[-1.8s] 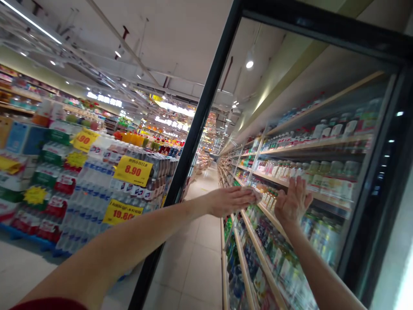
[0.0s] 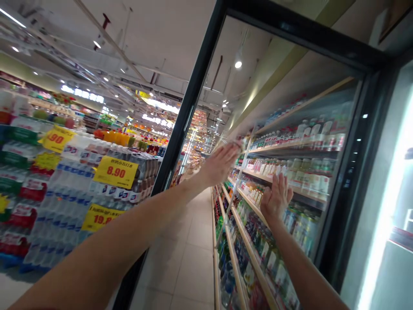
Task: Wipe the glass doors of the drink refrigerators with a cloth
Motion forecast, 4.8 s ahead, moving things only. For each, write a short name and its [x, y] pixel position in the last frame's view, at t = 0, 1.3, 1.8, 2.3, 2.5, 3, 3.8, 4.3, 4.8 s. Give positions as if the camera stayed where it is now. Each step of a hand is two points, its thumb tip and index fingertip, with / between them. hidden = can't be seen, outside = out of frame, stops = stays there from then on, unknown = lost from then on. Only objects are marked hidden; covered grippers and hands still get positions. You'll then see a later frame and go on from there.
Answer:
small pale pink cloth: [237, 146] [225, 151] [244, 165] [244, 208] [237, 153] [254, 150] [287, 150] [285, 181] [259, 182]
left hand: [233, 175]/[242, 163] [223, 183]/[233, 171] [232, 189]/[243, 180] [226, 209]/[243, 205] [228, 180]/[241, 170] [248, 178]/[259, 166] [279, 178]/[290, 168] [272, 193]/[287, 186] [244, 194]/[259, 185]
right hand: [267, 189]/[274, 175] [267, 189]/[273, 175] [267, 189]/[274, 175] [267, 189]/[273, 176] [268, 189]/[273, 176] [289, 195]/[298, 182] [305, 199]/[309, 187] [303, 199]/[308, 187] [300, 198]/[308, 187]

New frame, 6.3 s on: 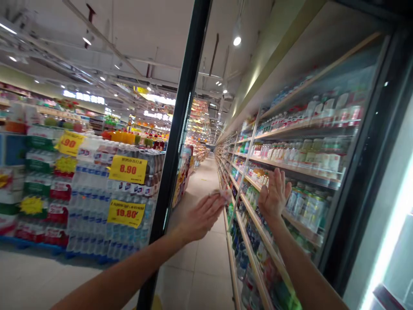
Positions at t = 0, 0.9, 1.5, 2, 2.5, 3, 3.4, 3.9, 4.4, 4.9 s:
small pale pink cloth: [223, 196] [238, 144] [245, 156] [246, 160] [244, 184] [257, 196] [276, 196] [259, 199] [239, 207] [236, 207]
left hand: [212, 204]/[222, 192] [234, 173]/[243, 160] [239, 176]/[248, 157] [221, 180]/[222, 161] [225, 196]/[229, 179] [227, 201]/[231, 186] [227, 203]/[232, 187] [227, 202]/[231, 187] [225, 202]/[230, 188] [223, 203]/[229, 189]
right hand: [264, 187]/[269, 172] [273, 192]/[279, 174] [268, 191]/[274, 174] [238, 176]/[242, 161] [245, 201]/[245, 186] [261, 213]/[260, 198] [269, 214]/[273, 199] [256, 219]/[256, 205] [244, 226]/[243, 211] [239, 226]/[237, 211]

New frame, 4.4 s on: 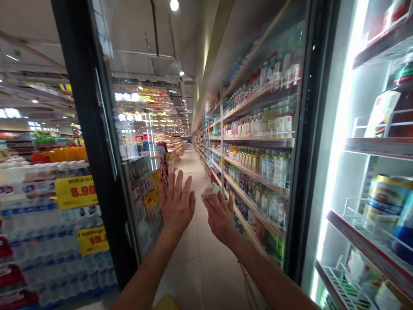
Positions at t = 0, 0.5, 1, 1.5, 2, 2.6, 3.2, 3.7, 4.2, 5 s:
small pale pink cloth: [210, 192] [208, 193] [207, 193] [237, 176] [235, 178] [234, 180] [232, 178] [232, 178] [261, 162] [247, 172]
right hand: [220, 207]/[214, 195] [215, 209]/[208, 196] [213, 207]/[207, 195] [228, 193]/[229, 179] [227, 198]/[227, 184] [227, 198]/[226, 184] [226, 197]/[225, 183] [228, 196]/[226, 184] [237, 182]/[239, 170] [235, 190]/[235, 178]

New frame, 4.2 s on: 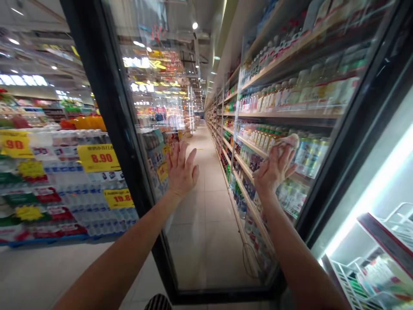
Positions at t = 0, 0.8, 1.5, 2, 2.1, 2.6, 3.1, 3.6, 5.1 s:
small pale pink cloth: [288, 145] [265, 156] [213, 165] [254, 177] [254, 180] [212, 205] [226, 216] [200, 224] [284, 245]
left hand: [196, 167]/[195, 151] [196, 167]/[195, 150] [192, 192]/[193, 180] [191, 201]/[192, 192] [191, 203]/[192, 195] [193, 230]/[191, 226] [184, 245]/[183, 246] [177, 262]/[172, 264] [191, 272]/[192, 267]
right hand: [250, 167]/[255, 152] [247, 175]/[249, 162] [210, 181]/[207, 170] [243, 192]/[246, 180] [239, 197]/[241, 186] [207, 223]/[202, 213] [221, 228]/[222, 218] [204, 237]/[201, 228] [265, 244]/[277, 236]

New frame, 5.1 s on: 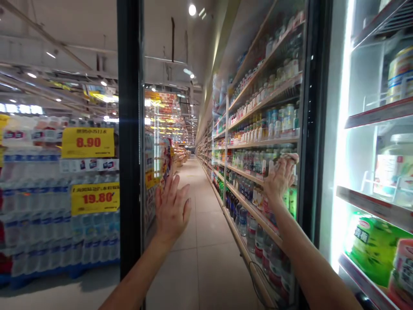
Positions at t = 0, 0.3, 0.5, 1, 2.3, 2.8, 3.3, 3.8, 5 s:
small pale pink cloth: [288, 161] [215, 170] [214, 169] [195, 163] [208, 250] [222, 202] [243, 193] [268, 171] [253, 184]
left hand: [187, 200]/[189, 185] [232, 201]/[230, 177] [237, 189]/[230, 171] [203, 189]/[209, 173] [192, 258]/[208, 249] [211, 217]/[225, 205] [234, 214]/[247, 202] [262, 193]/[271, 180] [200, 218]/[201, 201]
right hand: [270, 171]/[280, 159] [215, 197]/[209, 181] [243, 198]/[241, 183] [249, 192]/[254, 178] [248, 196]/[253, 182] [241, 203]/[247, 188] [263, 211]/[268, 197] [284, 211]/[289, 197] [243, 205]/[244, 194]

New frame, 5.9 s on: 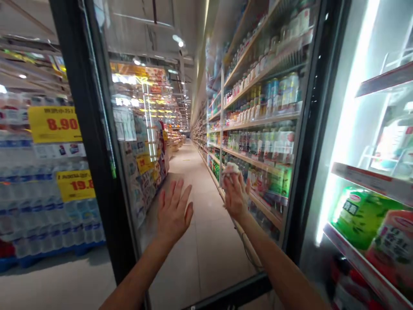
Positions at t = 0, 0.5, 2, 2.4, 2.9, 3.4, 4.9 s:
small pale pink cloth: [231, 171] [246, 172] [275, 190] [245, 196] [247, 197] [244, 192] [264, 199]
left hand: [189, 203]/[191, 185] [190, 207]/[191, 190] [188, 221]/[190, 204] [186, 229]/[190, 211] [177, 240]/[179, 222] [162, 250]/[159, 231] [178, 248]/[177, 231]
right hand: [228, 191]/[224, 177] [243, 189]/[242, 176] [262, 198]/[271, 186] [238, 213]/[238, 201] [238, 216]/[240, 202] [231, 211]/[235, 197] [251, 215]/[258, 202]

